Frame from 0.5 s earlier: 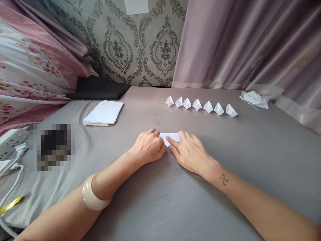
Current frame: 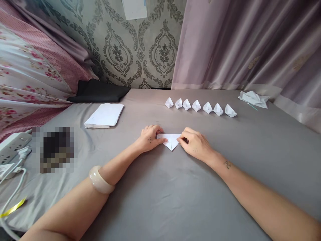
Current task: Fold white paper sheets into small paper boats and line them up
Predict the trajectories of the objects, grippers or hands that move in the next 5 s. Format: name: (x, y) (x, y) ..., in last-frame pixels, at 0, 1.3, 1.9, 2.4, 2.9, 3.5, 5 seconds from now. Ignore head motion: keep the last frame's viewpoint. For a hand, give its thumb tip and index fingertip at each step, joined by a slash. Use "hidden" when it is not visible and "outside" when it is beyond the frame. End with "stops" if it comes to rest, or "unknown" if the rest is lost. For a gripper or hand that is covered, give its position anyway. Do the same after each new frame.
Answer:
left hand: (167, 139)/(163, 134) (166, 136)/(164, 141) (164, 137)/(162, 140) (162, 135)/(159, 140) (162, 136)/(157, 140) (161, 136)/(157, 141) (163, 147)/(165, 149)
right hand: (180, 138)/(182, 142) (185, 137)/(182, 143) (181, 138)/(180, 143) (181, 137)/(185, 142) (180, 138)/(186, 142) (181, 138)/(188, 143) (172, 149)/(170, 144)

